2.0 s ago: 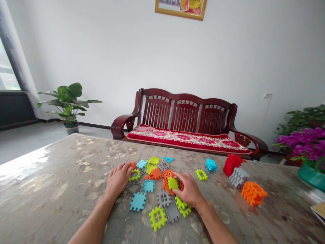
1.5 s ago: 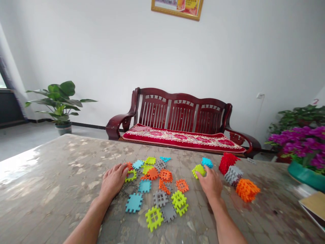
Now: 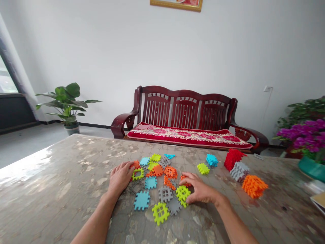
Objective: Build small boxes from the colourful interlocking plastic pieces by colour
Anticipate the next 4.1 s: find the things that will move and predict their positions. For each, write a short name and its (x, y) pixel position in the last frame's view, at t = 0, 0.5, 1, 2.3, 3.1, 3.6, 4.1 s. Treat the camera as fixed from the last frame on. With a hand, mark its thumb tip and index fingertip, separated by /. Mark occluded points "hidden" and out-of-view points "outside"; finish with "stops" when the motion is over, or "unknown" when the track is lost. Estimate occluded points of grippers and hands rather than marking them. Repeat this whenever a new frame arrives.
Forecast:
lime green window piece: (183, 194) (184, 178) (187, 176) (203, 166) (203, 167) (203, 167) hidden
lime green frame piece: (185, 202) (185, 202) (185, 202) (185, 202) (181, 192) (181, 188) (206, 165)
right hand: (188, 203)/(180, 186) (185, 185)/(185, 174) (188, 181)/(188, 169) (202, 170)/(211, 161) (184, 193)/(181, 182) (189, 196)/(180, 179) (206, 168)/(210, 161)

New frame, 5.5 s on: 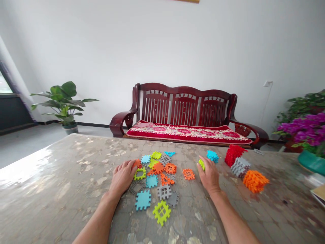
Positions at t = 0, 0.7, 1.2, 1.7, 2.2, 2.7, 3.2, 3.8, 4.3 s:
solid lime green square piece: (156, 155) (156, 155) (156, 155) (156, 155) (156, 155) (156, 155) (170, 157) (173, 152) (193, 168)
lime green frame piece: (140, 174) (140, 174) (144, 174) (147, 179) (162, 183) stops
solid blue square piece: (143, 200) (143, 200) (146, 204) (143, 205) (159, 222) stops
solid blue square piece: (152, 181) (152, 181) (154, 187) (154, 187) (171, 192) stops
solid orange square piece: (158, 168) (158, 168) (166, 176) (173, 176) stops
orange window piece: (171, 169) (171, 169) (171, 169) (171, 169) (185, 175) (186, 178) (187, 181) stops
solid orange square piece: (138, 163) (138, 163) (138, 163) (145, 164) (157, 167) stops
grey lattice piece: (165, 160) (165, 160) (179, 166) (180, 164) stops
dark red piece: hidden (138, 175) (138, 175) (143, 180) (148, 184) (153, 189) (152, 183) stops
left hand: (135, 167)/(136, 162) (156, 154)/(155, 147) (175, 163)/(175, 158) (147, 168)/(145, 160) (159, 168)/(154, 160) (159, 168)/(159, 159) (142, 163)/(140, 156) (143, 164)/(142, 158) (144, 165)/(144, 160)
right hand: (199, 164)/(199, 156) (189, 166)/(184, 164) (189, 165)/(185, 162) (187, 168)/(183, 164) (189, 169)/(185, 166) (180, 172)/(178, 166) (175, 160)/(171, 154) (178, 153)/(176, 156) (199, 168)/(196, 167)

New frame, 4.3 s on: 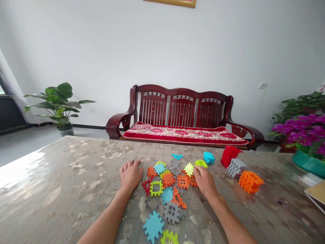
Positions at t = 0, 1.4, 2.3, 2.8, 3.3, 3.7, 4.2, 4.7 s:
solid lime green square piece: (189, 169) (202, 162) stops
lime green arch frame piece: (161, 164) (161, 164) (161, 164) (161, 164) (162, 163) (173, 161) (187, 172) (184, 173)
left hand: (140, 167)/(139, 162) (140, 167)/(140, 162) (140, 167)/(140, 162) (145, 169)/(143, 162) stops
right hand: (195, 170)/(192, 169) (202, 165)/(208, 158) (201, 164)/(209, 156) (173, 166)/(161, 158) (169, 166)/(158, 160) (177, 162)/(174, 157) (186, 176)/(188, 164) (186, 175)/(187, 165)

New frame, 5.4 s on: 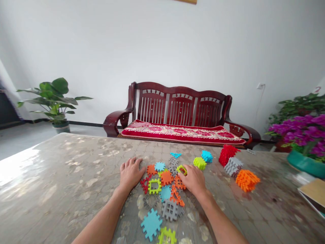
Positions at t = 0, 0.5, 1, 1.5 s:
lime green arch frame piece: (182, 170) (195, 158) (199, 160) (200, 160)
right hand: (181, 173)/(183, 167) (193, 162)/(197, 156) (199, 161)/(205, 158) (190, 164)/(189, 159)

